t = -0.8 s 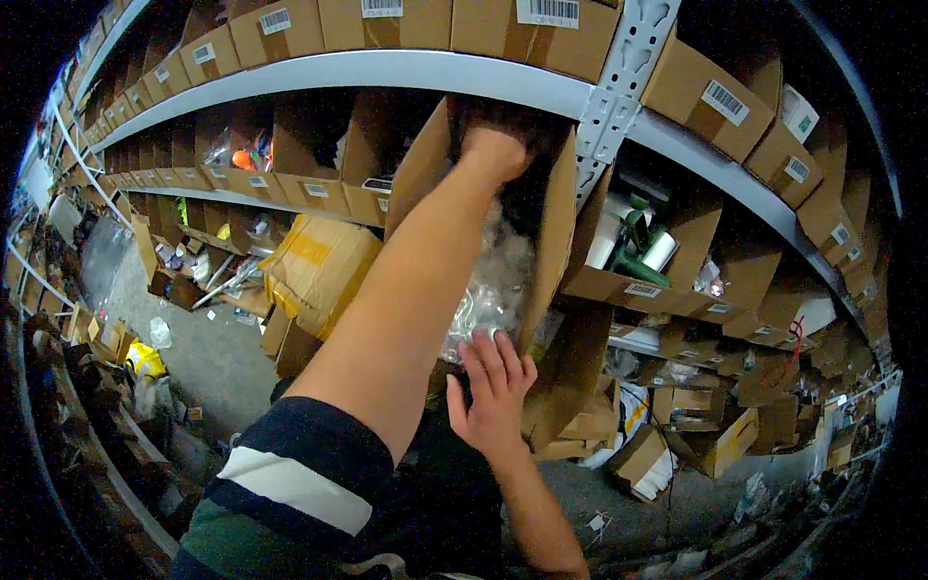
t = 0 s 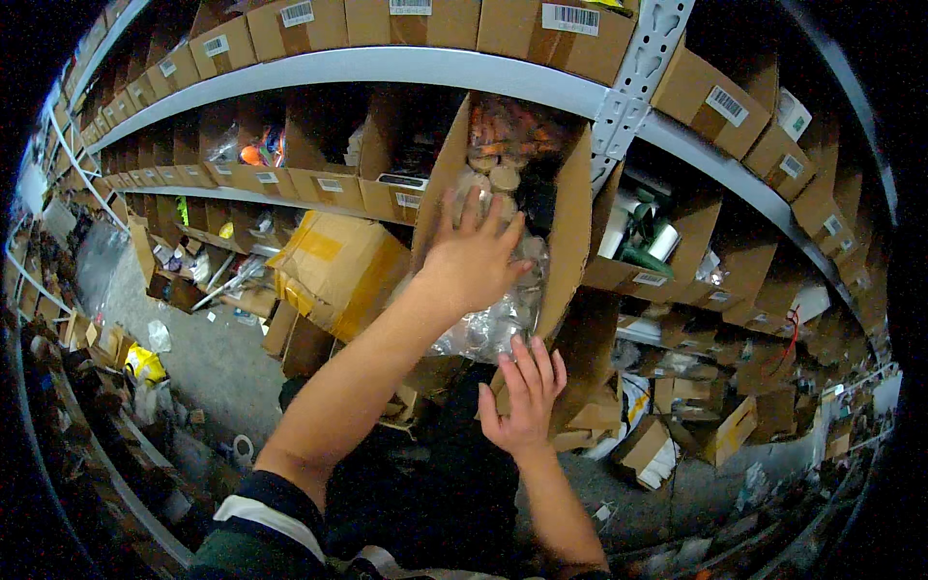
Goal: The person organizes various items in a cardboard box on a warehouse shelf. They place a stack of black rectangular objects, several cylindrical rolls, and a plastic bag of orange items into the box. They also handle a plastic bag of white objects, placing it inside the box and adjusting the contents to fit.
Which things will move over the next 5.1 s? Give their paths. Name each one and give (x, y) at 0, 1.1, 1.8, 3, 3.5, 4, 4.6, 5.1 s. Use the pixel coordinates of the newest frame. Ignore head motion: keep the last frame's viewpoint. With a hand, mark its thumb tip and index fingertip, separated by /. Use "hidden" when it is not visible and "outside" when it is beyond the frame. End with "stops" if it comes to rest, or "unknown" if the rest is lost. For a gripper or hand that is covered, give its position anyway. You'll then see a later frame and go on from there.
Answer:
clear plastic bag of white objects: (500, 307) (553, 281) (543, 249) (524, 273) (517, 294) stops
nearly empty cardboard bin: (577, 362) (577, 362) (577, 362) (577, 362) (577, 362) (546, 360) (560, 343) (552, 313)
left hand: (519, 255)/(515, 210) (501, 396)/(509, 343) (503, 353)/(512, 315) (477, 337)/(490, 291) (419, 382)/(397, 336) (381, 423)/(366, 383) (400, 443)/(388, 397) (375, 450)/(367, 409)
right hand: (485, 385)/(501, 355) (540, 356)/(571, 356) (467, 257)/(511, 218) (468, 343)/(514, 294) (537, 423)/(574, 400) (524, 425)/(539, 436) (559, 387)/(571, 388) (561, 316)/(566, 310)

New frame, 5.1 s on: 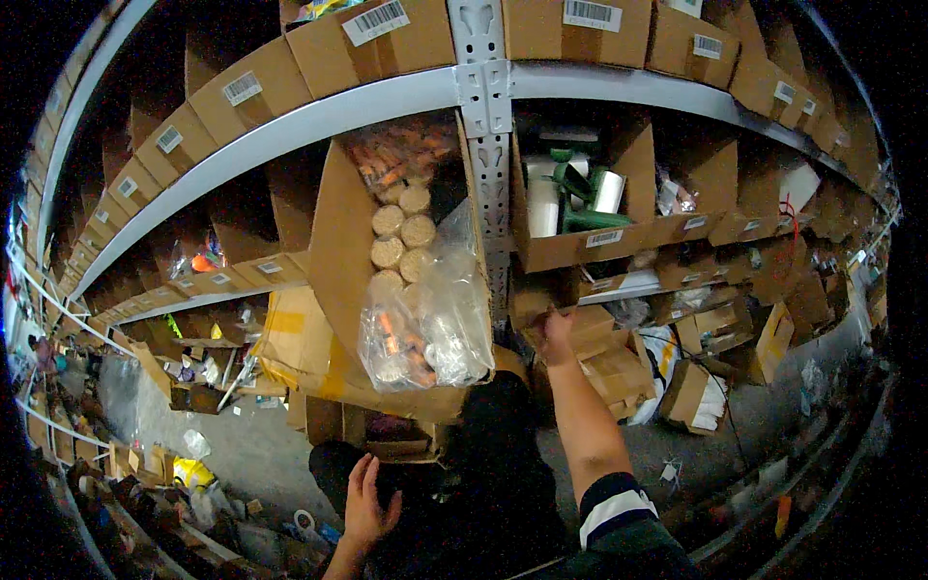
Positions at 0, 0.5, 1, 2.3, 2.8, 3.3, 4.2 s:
open cardboard bin with rolls and bags: (406, 254) (406, 254) (416, 255) (425, 203) (426, 197) (428, 184) (434, 187)
clear plastic bag of white objects: (455, 312) (455, 312) (455, 312) (430, 209) (431, 203) (433, 187) (437, 189)
left hand: (398, 494)/(375, 459) (401, 433)/(363, 394) (421, 383)/(356, 337) (386, 264)/(388, 233) (381, 269)/(388, 227) (387, 254)/(389, 215) (384, 248)/(393, 210)
right hand: (550, 301)/(554, 293) (539, 383)/(550, 371) (521, 408)/(547, 363) (460, 261)/(448, 218) (463, 253)/(439, 220) (463, 235)/(438, 201) (480, 232)/(442, 195)

